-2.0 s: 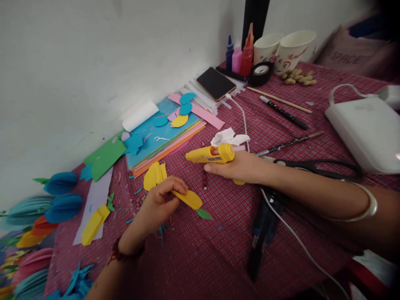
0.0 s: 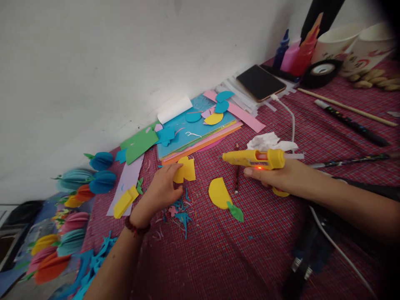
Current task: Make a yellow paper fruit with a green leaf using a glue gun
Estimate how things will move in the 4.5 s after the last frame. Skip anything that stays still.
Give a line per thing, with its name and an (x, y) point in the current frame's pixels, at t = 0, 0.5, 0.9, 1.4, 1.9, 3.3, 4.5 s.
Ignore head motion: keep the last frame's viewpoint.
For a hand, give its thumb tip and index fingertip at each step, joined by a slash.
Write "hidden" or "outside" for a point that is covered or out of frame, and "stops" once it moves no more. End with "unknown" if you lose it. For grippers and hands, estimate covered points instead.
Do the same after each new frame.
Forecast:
yellow hot glue gun: (256, 159) (255, 175) (257, 173) (258, 172) (258, 174) (258, 163) (242, 182)
folded yellow paper half-circle: (181, 170) (181, 171) (183, 165) (205, 190) (218, 220) (194, 190) (200, 181)
left hand: (180, 185)/(185, 166) (171, 184)/(183, 171) (171, 168)/(176, 164) (202, 197)/(205, 199) (207, 223)/(216, 226) (193, 203)/(201, 196) (227, 209)/(232, 211)
right hand: (243, 168)/(257, 178) (248, 189)/(247, 191) unknown

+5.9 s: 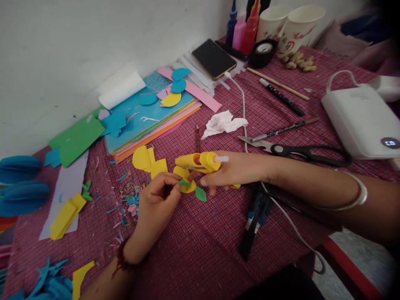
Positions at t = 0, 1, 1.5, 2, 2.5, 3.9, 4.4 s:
yellow hot glue gun: (200, 163) (202, 170) (199, 169) (200, 164) stops
yellow paper fruit with green leaf: (184, 178) (186, 187) (180, 178) (182, 175) (181, 174) (181, 175) (182, 179)
small green paper stem: (184, 183) (187, 183) (194, 189) (194, 185) (196, 185) (194, 184) (155, 185)
left hand: (179, 185)/(181, 188) (179, 183)/(183, 189) (185, 203)/(191, 205) (191, 189)/(191, 190) (189, 190)/(190, 194) (189, 191)/(191, 197) (140, 185)/(141, 191)
right hand: (199, 184)/(189, 183) (202, 190)/(197, 184) (202, 192)/(193, 181) (201, 188)/(194, 178) (202, 188)/(194, 180) (200, 185)/(186, 177) (199, 187)/(190, 180)

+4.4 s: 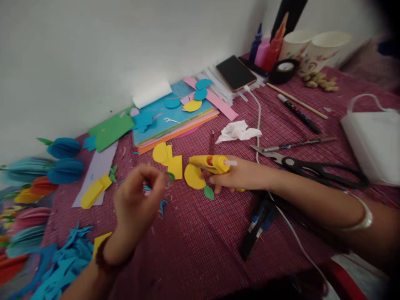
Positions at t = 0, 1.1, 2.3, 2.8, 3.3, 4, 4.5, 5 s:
yellow hot glue gun: (211, 163) (215, 164) (220, 152) (223, 149) (217, 153) (210, 150) (208, 156) (209, 150)
folded yellow paper half-circle: (176, 167) (176, 167) (166, 163) (178, 184) (168, 183) (199, 203) (197, 201) (201, 195)
small green paper stem: (171, 176) (164, 168) hidden hidden (174, 188) (205, 213) (199, 214) (208, 203)
left hand: (161, 173)/(162, 177) (142, 141)/(145, 142) (168, 160)/(168, 166) (174, 185)/(181, 174) (166, 185)/(164, 194) (189, 200)/(191, 207) (188, 196)/(194, 201) (193, 192)/(196, 193)
right hand: (209, 183)/(201, 176) (208, 184)/(201, 178) (211, 169)/(213, 169) (214, 164)/(217, 163) (209, 165)/(203, 166) (201, 162)/(194, 164) (199, 168)/(198, 171) (200, 163)/(199, 167)

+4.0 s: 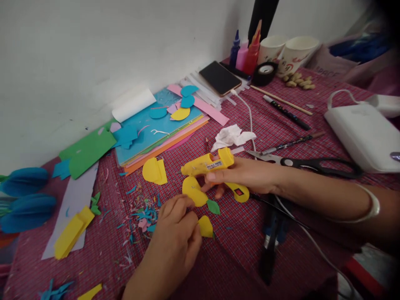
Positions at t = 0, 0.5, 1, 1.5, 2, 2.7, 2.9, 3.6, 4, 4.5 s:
yellow hot glue gun: (210, 164) (209, 171) (209, 165) (212, 164) (220, 158) (214, 175) (212, 178) (210, 178) (236, 137) (217, 170)
folded yellow paper half-circle: (206, 227) (203, 222) (206, 215) (196, 216) (172, 204) (172, 224) (183, 228) (192, 216) (173, 204) (172, 202)
small green paper stem: (214, 236) (208, 237) (215, 223) (210, 215) (189, 193) (186, 219) (187, 219) (188, 220) (189, 220) (193, 196)
left hand: (193, 224)/(198, 233) (192, 219)/(199, 224) (197, 213)/(200, 214) (190, 209)/(195, 221) (166, 212)/(174, 207) (170, 221)/(177, 223) (175, 234)/(187, 239) (184, 231)/(195, 236) (171, 205)/(164, 195) (177, 200)/(167, 187)
right hand: (203, 181)/(194, 182) (202, 187)/(199, 189) (202, 182)/(200, 185) (203, 179)/(195, 179) (211, 175)/(217, 181) (217, 190)/(203, 196) (216, 192)/(204, 204) (214, 191)/(202, 207) (227, 151)/(217, 153) (214, 180)/(198, 183)

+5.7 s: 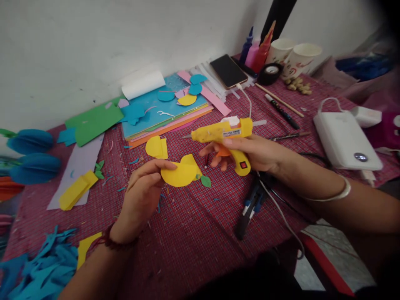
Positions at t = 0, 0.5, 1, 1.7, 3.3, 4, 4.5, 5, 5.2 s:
yellow hot glue gun: (223, 132) (211, 148) (245, 117) (217, 151) (222, 152) (222, 153) (229, 160) (220, 152) (216, 151)
folded yellow paper half-circle: (179, 174) (178, 170) (159, 160) (179, 195) stops
small green paper stem: (198, 177) hidden hidden (243, 117) stops
left hand: (166, 172)/(174, 169) (182, 174)/(163, 153) (156, 160)/(155, 165) (173, 191)/(185, 177) (175, 189)/(189, 178) stops
right hand: (220, 141)/(212, 151) (210, 156)/(200, 169) (237, 129)/(230, 134) (210, 162)/(207, 163) (215, 165)/(217, 167) (214, 166)/(215, 167) (222, 174)/(231, 176) (211, 164)/(215, 166) (208, 163)/(209, 164)

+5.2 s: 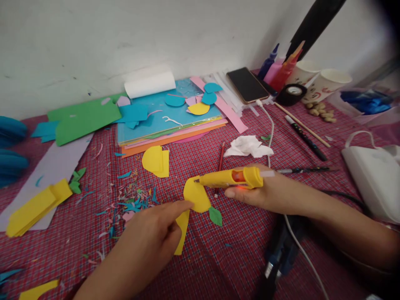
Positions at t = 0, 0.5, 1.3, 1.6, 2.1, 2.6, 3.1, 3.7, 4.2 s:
yellow hot glue gun: (233, 178) (231, 187) (249, 193) (239, 193) (226, 187) (242, 185) (233, 186) (257, 175) (237, 188)
folded yellow paper half-circle: (182, 230) (180, 224) (180, 224) (180, 228) (181, 225) (180, 225) (178, 225) (173, 229) (176, 222)
left hand: (174, 222)/(195, 208) (173, 218)/(188, 201) (172, 218)/(186, 201) (174, 220)/(193, 212) (174, 218)/(191, 206) (175, 218)/(192, 204) (174, 218)/(189, 209) (174, 217)/(185, 211) (171, 216)/(187, 198)
right hand: (223, 194)/(221, 192) (223, 204)/(234, 205) (242, 214)/(246, 215) (230, 213)/(240, 212) (218, 203)/(217, 205) (232, 203)/(234, 203) (224, 202)/(234, 204) (249, 193)/(256, 199) (226, 208)/(232, 205)

